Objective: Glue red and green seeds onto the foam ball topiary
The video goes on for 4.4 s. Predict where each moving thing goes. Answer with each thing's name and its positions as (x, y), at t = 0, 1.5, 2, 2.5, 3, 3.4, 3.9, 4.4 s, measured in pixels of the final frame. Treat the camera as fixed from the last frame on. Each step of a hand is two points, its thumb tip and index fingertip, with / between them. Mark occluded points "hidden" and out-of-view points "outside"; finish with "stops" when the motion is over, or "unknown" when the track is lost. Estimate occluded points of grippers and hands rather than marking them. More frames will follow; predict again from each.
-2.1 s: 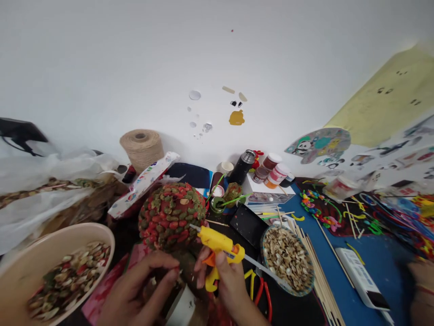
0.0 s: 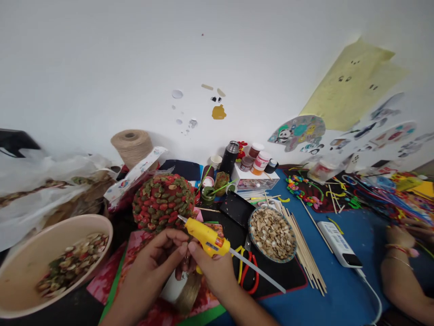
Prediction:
yellow hot glue gun: (206, 237) (199, 240) (205, 233) (198, 235) (195, 237) (194, 236) (200, 234) (194, 239)
small dyed seed shell: (188, 243) (179, 261) (161, 243) (168, 245) (176, 246) (177, 249) (148, 227) (148, 227)
left hand: (189, 245)/(186, 245) (177, 253)/(178, 261) (160, 242)/(164, 239) (167, 240)/(168, 244) (175, 242)/(175, 249) (180, 248)/(181, 248) (150, 226)/(149, 226) (149, 226)/(147, 226)
right hand: (190, 242)/(188, 253) (176, 246)/(190, 248) (189, 234)/(190, 250) (179, 242)/(181, 243) (175, 241)/(181, 244) (177, 239)/(180, 247) (193, 237)/(182, 256) (188, 243)/(179, 265)

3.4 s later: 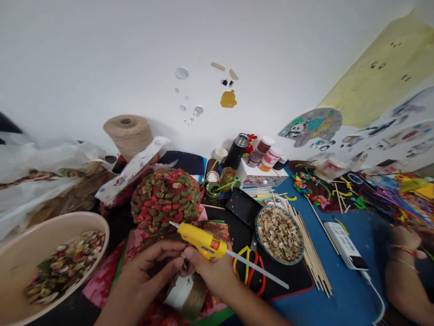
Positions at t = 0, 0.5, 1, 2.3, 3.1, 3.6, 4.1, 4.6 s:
small dyed seed shell: (183, 256) (150, 233) (150, 232) (157, 236) stops
left hand: (188, 257)/(186, 253) (153, 234)/(150, 230) (152, 233)/(149, 229) (156, 237)/(153, 233) stops
right hand: (185, 248)/(185, 252) (203, 246)/(187, 262) (196, 251)/(184, 271) (188, 252)/(195, 278) (190, 250)/(193, 276) (187, 249)/(191, 275) (191, 253)/(187, 270) (192, 255)/(179, 266)

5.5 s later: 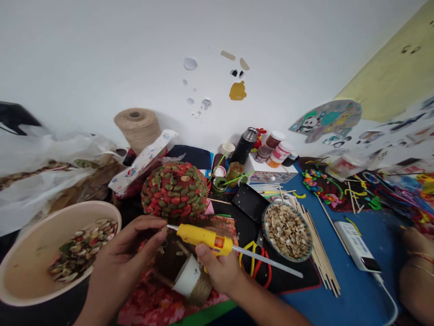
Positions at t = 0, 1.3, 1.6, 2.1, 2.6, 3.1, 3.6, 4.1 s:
yellow hot glue gun: (204, 239) (204, 239) (203, 239) (211, 236) (217, 239) (211, 252) (208, 257) (202, 260)
small dyed seed shell: (165, 227) (165, 226) (164, 226) (164, 209) (163, 189) (188, 178) (187, 178) (182, 179)
right hand: (197, 245)/(190, 257) (195, 242)/(184, 249) (192, 243)/(182, 245) (207, 236)/(202, 262) (216, 239)/(206, 267) (211, 257)/(194, 258) (206, 269)/(197, 276) (194, 276)/(189, 277)

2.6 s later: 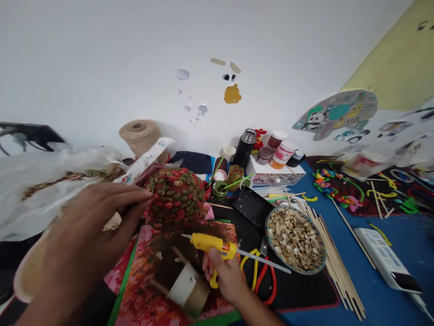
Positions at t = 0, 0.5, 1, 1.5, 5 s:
yellow hot glue gun: (213, 245) (207, 259) (203, 265) (198, 267) (207, 252)
small dyed seed shell: (151, 195) (180, 183) (180, 183) (175, 184) hidden
left hand: (141, 200)/(146, 196) (167, 192)/(177, 186) (163, 194)/(175, 189) (166, 192)/(172, 190) unknown
right hand: (210, 246)/(203, 275) (204, 265)/(191, 265) (197, 278)/(193, 284) (187, 284)/(186, 284) (211, 254)/(193, 289)

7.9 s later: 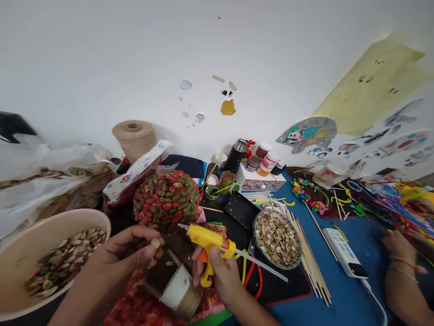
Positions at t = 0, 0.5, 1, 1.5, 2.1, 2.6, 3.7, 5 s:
yellow hot glue gun: (210, 241) (196, 253) (197, 249) (196, 250) (196, 249) (196, 250) (213, 245) (203, 255)
small dyed seed shell: (155, 244) (149, 237) (151, 240) (152, 242) (153, 241) (153, 239) (158, 200) (177, 187)
left hand: (158, 245)/(155, 238) (150, 239)/(147, 235) (152, 243)/(147, 242) (154, 244)/(148, 242) (153, 242)/(148, 241) (151, 240)/(148, 239) (161, 198)/(158, 198) (168, 188)/(173, 189)
right hand: (212, 245)/(189, 266) (196, 258)/(177, 284) (194, 254)/(177, 280) (191, 254)/(179, 279) (190, 254)/(182, 279) (190, 254)/(182, 279) (215, 242)/(200, 271) (202, 257)/(189, 280)

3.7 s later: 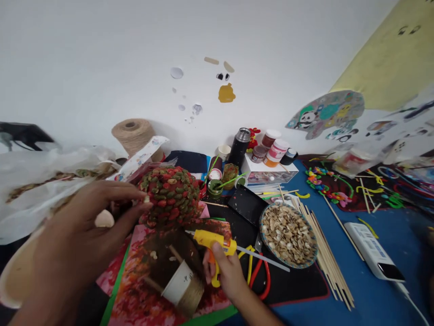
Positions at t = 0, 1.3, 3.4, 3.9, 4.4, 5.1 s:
yellow hot glue gun: (214, 242) (204, 252) (212, 248) (214, 244) (213, 244) (208, 246)
twine-wrapped paper cup with sticks: (184, 289) (184, 289) (190, 288) (192, 294) (100, 187) (88, 140)
small dyed seed shell: (146, 199) (173, 184) hidden hidden hidden hidden
left hand: (149, 198)/(148, 197) (163, 186)/(171, 186) (195, 306)/(200, 297) (197, 296)/(203, 282) (72, 186)/(91, 151) (66, 108)/(76, 135)
right hand: (215, 240)/(203, 267) (201, 255)/(192, 275) (208, 250)/(196, 272) (213, 246)/(199, 267) (211, 246)/(197, 265) (206, 247)/(195, 269)

